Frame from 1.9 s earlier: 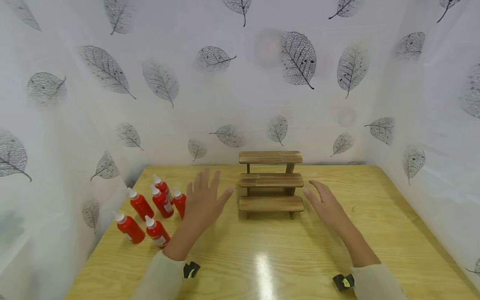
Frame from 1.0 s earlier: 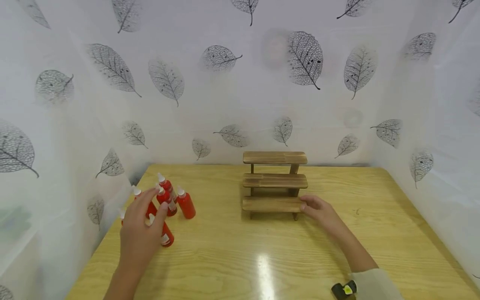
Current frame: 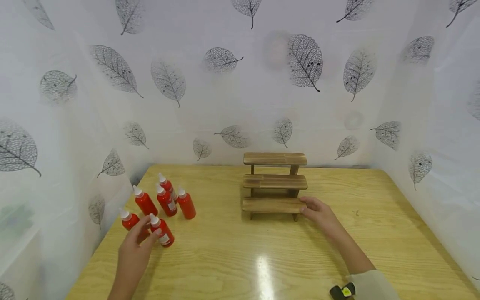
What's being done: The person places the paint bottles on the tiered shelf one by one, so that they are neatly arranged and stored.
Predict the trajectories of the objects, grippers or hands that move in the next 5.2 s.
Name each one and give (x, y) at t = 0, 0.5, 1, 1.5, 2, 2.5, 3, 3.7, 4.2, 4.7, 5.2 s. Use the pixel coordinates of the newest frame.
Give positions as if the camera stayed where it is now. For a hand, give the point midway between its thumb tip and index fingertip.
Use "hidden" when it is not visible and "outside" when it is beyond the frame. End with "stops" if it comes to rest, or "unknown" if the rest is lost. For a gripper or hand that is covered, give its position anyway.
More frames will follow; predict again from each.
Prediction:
red paint bottle: (162, 231) (162, 232) (171, 226) (197, 208) (227, 188) (252, 165) (276, 150) (289, 144) stops
left hand: (154, 222) (155, 226) (165, 216) (194, 199) (225, 179) (252, 157) (277, 138) (291, 131) (292, 131) (270, 131) (240, 145)

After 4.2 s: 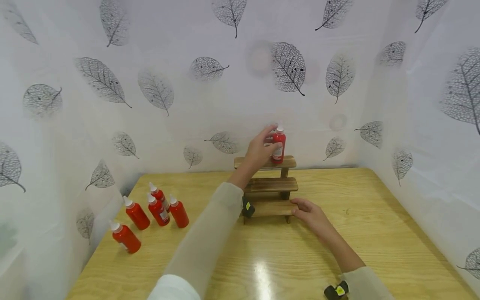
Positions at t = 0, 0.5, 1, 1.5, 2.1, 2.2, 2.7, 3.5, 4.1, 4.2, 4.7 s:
red paint bottle: (179, 212) (179, 212) (179, 212) (179, 212) (179, 212) (179, 212) (177, 212) (181, 211) (199, 195) (204, 192) (222, 174)
left hand: (279, 134) (257, 135) (229, 150) (202, 173) (171, 196) (170, 199) (174, 204) (177, 202) (197, 187) (202, 183) (221, 165)

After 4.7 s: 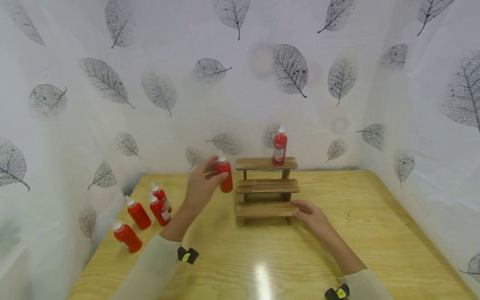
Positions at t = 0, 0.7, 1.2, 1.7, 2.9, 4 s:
red paint bottle: (224, 174) (248, 155) (259, 150) stops
left hand: (223, 166) (248, 145) (260, 139) (255, 135) (168, 194) (116, 227)

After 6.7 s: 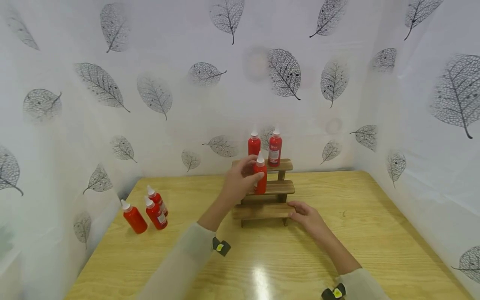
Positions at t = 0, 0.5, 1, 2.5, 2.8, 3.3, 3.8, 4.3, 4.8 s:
red paint bottle: (260, 176) (273, 174) (278, 173) stops
red paint bottle: (134, 218) (134, 218) (134, 218) (134, 218) (134, 218) (134, 218) (135, 218) (129, 218) (123, 208)
left hand: (261, 166) (276, 165) (280, 162) (162, 205) (133, 208) (120, 208) (125, 209) (122, 208) (116, 197)

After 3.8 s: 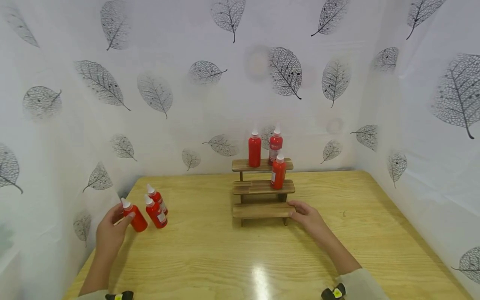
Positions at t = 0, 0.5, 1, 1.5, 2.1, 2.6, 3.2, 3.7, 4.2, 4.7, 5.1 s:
red paint bottle: (135, 217) (130, 217) (124, 207) (143, 193) (190, 190) (222, 184) (246, 177) (253, 173) stops
left hand: (125, 207) (122, 207) (116, 195) (136, 182) (186, 179) (220, 174) (247, 167) (254, 163) (252, 161) (224, 172) (189, 188)

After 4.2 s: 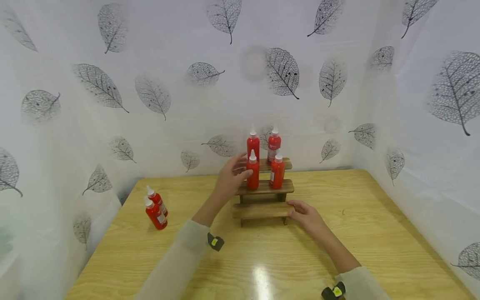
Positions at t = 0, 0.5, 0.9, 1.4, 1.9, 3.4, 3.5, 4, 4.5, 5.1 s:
red paint bottle: (156, 215) (156, 215) (156, 215) (156, 215) (156, 215) (173, 207) (178, 206) (214, 201) (245, 199) (270, 197)
left hand: (250, 161) (222, 172) (188, 189) (150, 201) (143, 205) (169, 200) (174, 198) (212, 194) (245, 191) (272, 190)

